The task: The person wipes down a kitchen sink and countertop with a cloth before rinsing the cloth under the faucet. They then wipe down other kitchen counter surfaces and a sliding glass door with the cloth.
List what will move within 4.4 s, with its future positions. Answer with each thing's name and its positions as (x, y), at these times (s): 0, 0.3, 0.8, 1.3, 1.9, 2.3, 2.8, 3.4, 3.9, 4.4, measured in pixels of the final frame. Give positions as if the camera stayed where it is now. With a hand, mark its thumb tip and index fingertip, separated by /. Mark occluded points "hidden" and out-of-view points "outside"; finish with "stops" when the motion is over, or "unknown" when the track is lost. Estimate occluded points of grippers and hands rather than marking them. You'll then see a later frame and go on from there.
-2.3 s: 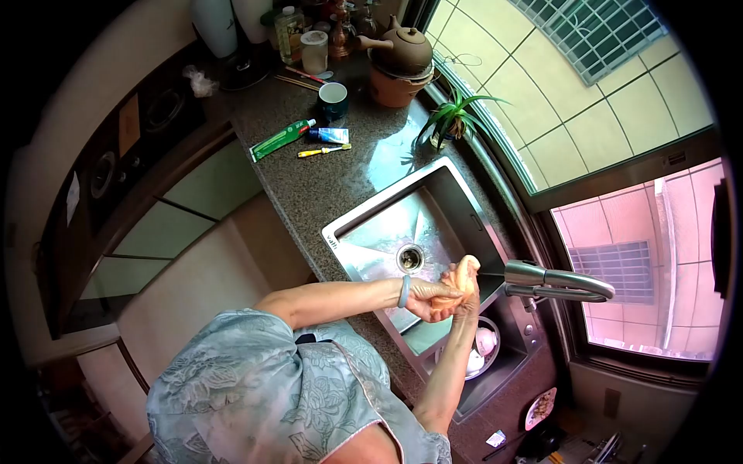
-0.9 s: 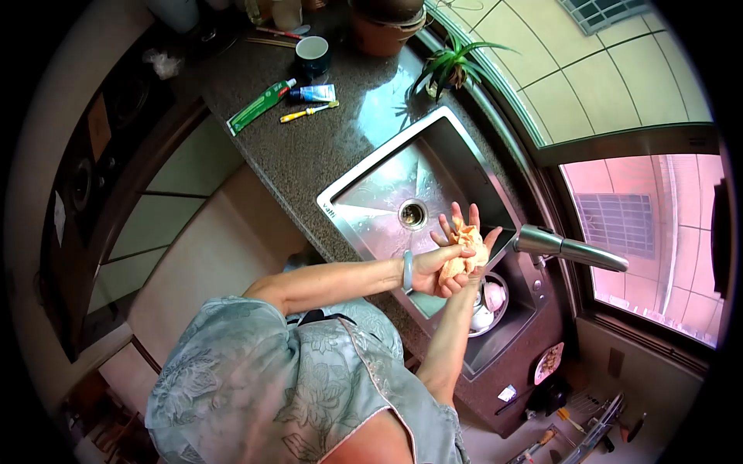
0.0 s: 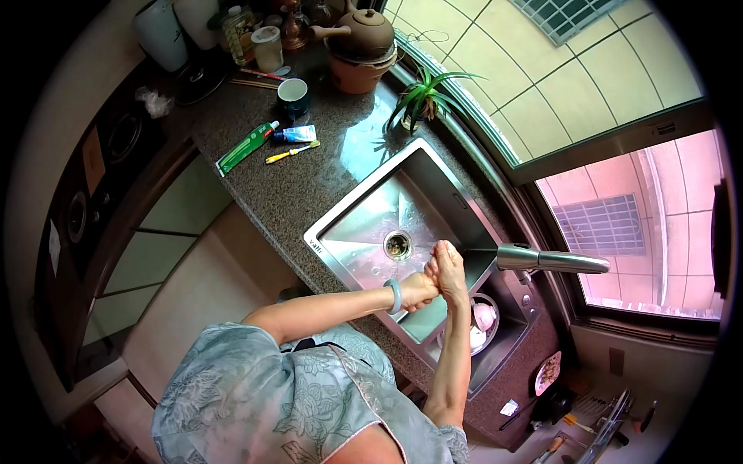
orange cloth: (434, 267) (423, 261) (414, 262) (406, 264) (394, 282) (426, 296) (452, 312) (366, 319) (302, 330) (184, 305)
left hand: (438, 292)/(433, 295) (431, 280)/(428, 271) (415, 268)/(411, 267) (405, 284)/(410, 255) (386, 236)/(386, 240) (370, 237)/(378, 231) (459, 183)/(460, 169) (298, 302)/(289, 286) (255, 330)/(245, 322) (175, 282)/(185, 271)
right hand: (440, 241)/(434, 254) (427, 236)/(423, 250) (419, 241)/(409, 248) (427, 251)/(417, 257) (425, 306)/(416, 303) (483, 334)/(482, 320) (501, 327)/(484, 306) (412, 316)/(407, 308) (346, 301)/(366, 301) (181, 282)/(166, 280)

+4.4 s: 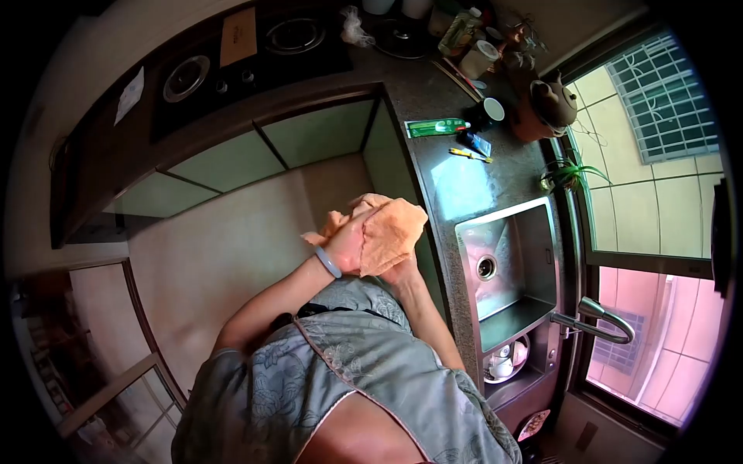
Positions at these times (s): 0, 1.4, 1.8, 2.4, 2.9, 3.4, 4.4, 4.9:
orange cloth: (383, 234) (409, 78) (382, 78) (377, 71) (381, 74) (286, 99) (380, 93) (380, 86)
left hand: (377, 207)/(392, 203) (293, 115)/(297, 115) (272, 115)/(276, 115) (269, 125)/(273, 123) (261, 141)/(265, 139) (248, 159)/(250, 157) (213, 184)/(214, 181) (243, 162)/(243, 155)
right hand: (412, 213)/(387, 201) (401, 70)/(409, 66) (399, 60)/(384, 72) (377, 71)/(386, 67) (375, 68)/(390, 62) (290, 108)/(292, 95) (386, 83)/(386, 73) (383, 84)/(385, 66)

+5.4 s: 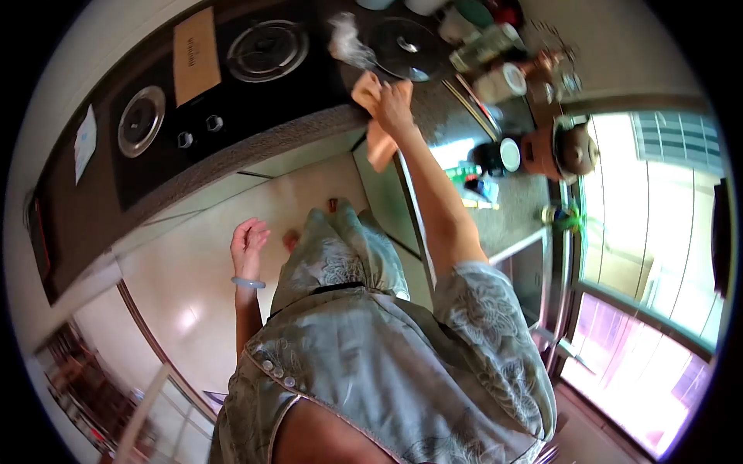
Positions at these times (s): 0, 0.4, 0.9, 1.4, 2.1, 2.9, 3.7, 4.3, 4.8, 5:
orange cloth: (376, 114) (401, 211) (446, 244) (456, 256) (462, 251) (466, 251) (464, 248) (459, 203) (472, 235) (474, 236)
green Colgate toothpaste tube: (461, 174) (461, 174) (459, 188) (464, 174) (461, 125) (469, 121) stops
small blue tube: (482, 188) (482, 188) (482, 188) (482, 188) (482, 188) (477, 182) (457, 138) stops
yellow toothbrush: (479, 204) (479, 204) (479, 204) (479, 204) (479, 204) (479, 204) (487, 206) (481, 140) (539, 157) (546, 168)
left hand: (254, 228)/(254, 219) (284, 219)/(288, 212) (415, 203)/(423, 187) (440, 177)/(452, 158) (459, 141)/(467, 128) (465, 181)/(478, 172) (464, 204)/(468, 198) (455, 151)/(454, 148) (507, 154)/(507, 148) (518, 157)/(519, 154)
right hand: (377, 104)/(381, 85) (429, 197)/(429, 173) (447, 244)/(468, 234) (453, 264)/(463, 250) (462, 258)/(477, 245) (462, 256)/(479, 248) (462, 255)/(480, 245) (457, 193)/(475, 187) (470, 235)/(488, 227) (474, 238)/(491, 231)

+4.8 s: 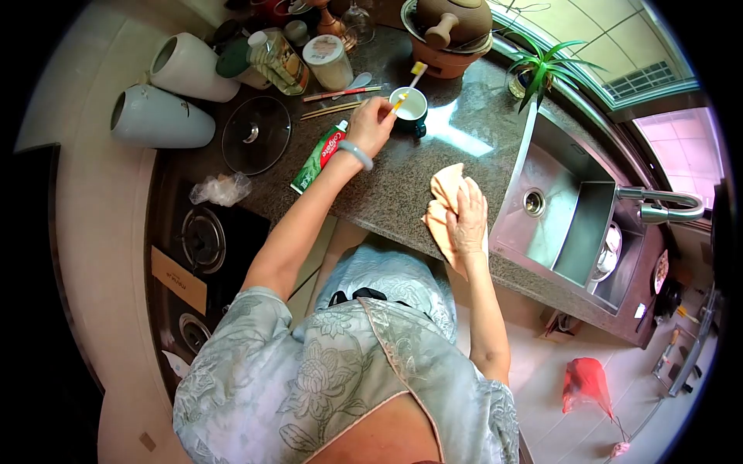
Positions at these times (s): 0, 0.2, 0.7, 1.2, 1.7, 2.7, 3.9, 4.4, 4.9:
orange cloth: (450, 211) (455, 208) (464, 195) (453, 157) (442, 112) (469, 135) (435, 218) (546, 284) (505, 243)
green Colgate toothpaste tube: (319, 157) (319, 157) (319, 157) (319, 157) (319, 157) (319, 157) (332, 136) (314, 155) (314, 155)
small blue tube: (349, 154) (349, 154) (349, 154) (349, 154) (349, 154) (349, 154) (349, 144) (343, 138) (343, 138)
yellow toothbrush: (406, 90) (428, 87) (418, 95) (392, 76) stops
dark teal mug with white interior: (409, 110) (409, 110) (412, 108) (385, 116) (367, 115) (368, 113) (386, 88) stops
wooden chopsticks: (331, 110) (331, 110) (331, 110) (331, 110) (344, 102) (346, 94) stops
left hand: (394, 115)/(388, 109) (409, 99)/(406, 94) (404, 110)/(399, 92) (372, 111)/(368, 105) (352, 112)/(350, 106) (352, 108)/(348, 105) (344, 159)/(346, 139) (353, 179)/(345, 160) (381, 224)/(375, 206)
right hand: (451, 211)/(458, 189) (458, 208)/(465, 188) (468, 187)/(477, 163) (425, 140)/(427, 115) (408, 90)/(411, 70) (433, 112)/(450, 93) (390, 234)/(390, 202) (534, 278)/(549, 270) (472, 237)/(476, 215)

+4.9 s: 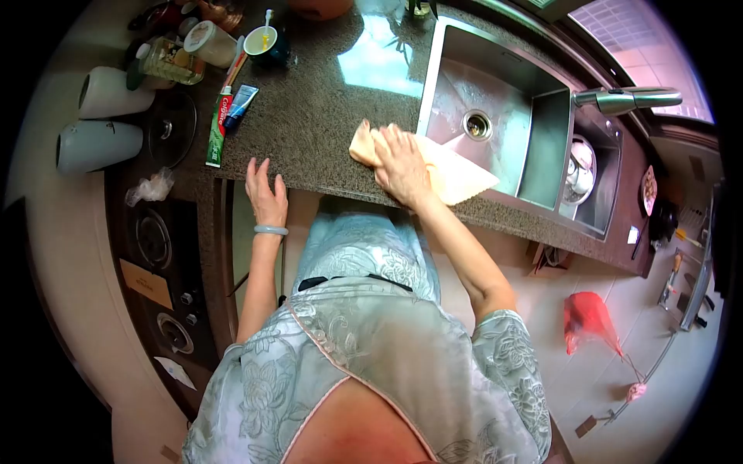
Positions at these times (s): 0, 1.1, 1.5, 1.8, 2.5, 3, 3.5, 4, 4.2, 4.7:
orange cloth: (424, 165) (396, 64) (373, 60) (323, 152) (211, 394) (220, 383) (241, 420) (253, 438) (257, 444) outside
left hand: (279, 176)/(266, 159) (283, 240)/(270, 229) (299, 294)/(285, 289) (297, 308)/(284, 305) (330, 397)/(324, 399) (325, 410)/(323, 413) (364, 362)/(367, 359) (350, 418)/(350, 415) (339, 431)/(340, 429) (351, 420)/(353, 417)
right hand: (382, 166)/(379, 140) (388, 70)/(385, 49) (330, 55)/(334, 35) (291, 166)/(280, 151) (203, 399)/(192, 391) (231, 391)/(219, 388) (253, 423)/(247, 426) (260, 437)/(261, 443) (262, 443)/(265, 448) outside

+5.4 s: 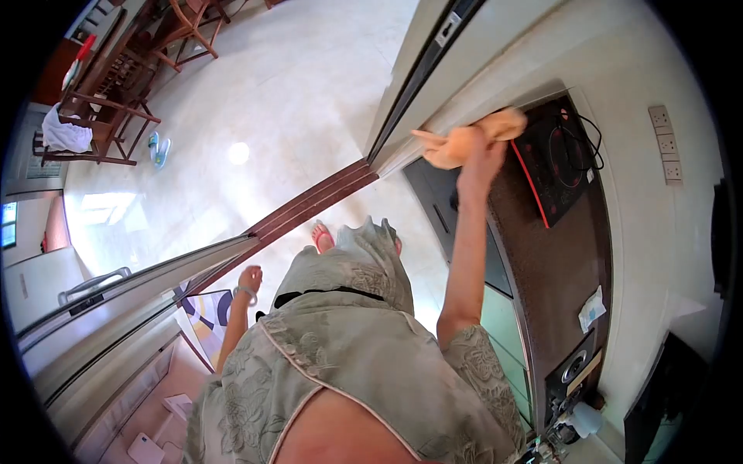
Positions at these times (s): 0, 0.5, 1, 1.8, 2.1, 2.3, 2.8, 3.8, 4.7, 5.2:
orange cloth: (470, 139) (488, 80) (393, 142) (419, 50) (397, 92) (384, 109) (427, 18) (448, 20) outside hidden
left hand: (260, 271)/(259, 269) (272, 204)/(272, 201) (264, 172)/(264, 168) (226, 140)/(227, 136) (215, 127)/(216, 124) (217, 125)/(219, 122) (258, 57)/(264, 52) (453, 21)/(470, 38) outside unknown
right hand: (477, 128)/(487, 120) (447, 83)/(469, 64) (388, 146)/(383, 132) (418, 42)/(422, 42) (392, 93)/(397, 92) (387, 104)/(389, 106) (416, 20)/(427, 17) (243, 68)/(261, 74) (251, 143)/(265, 156) (291, 146)/(306, 163)

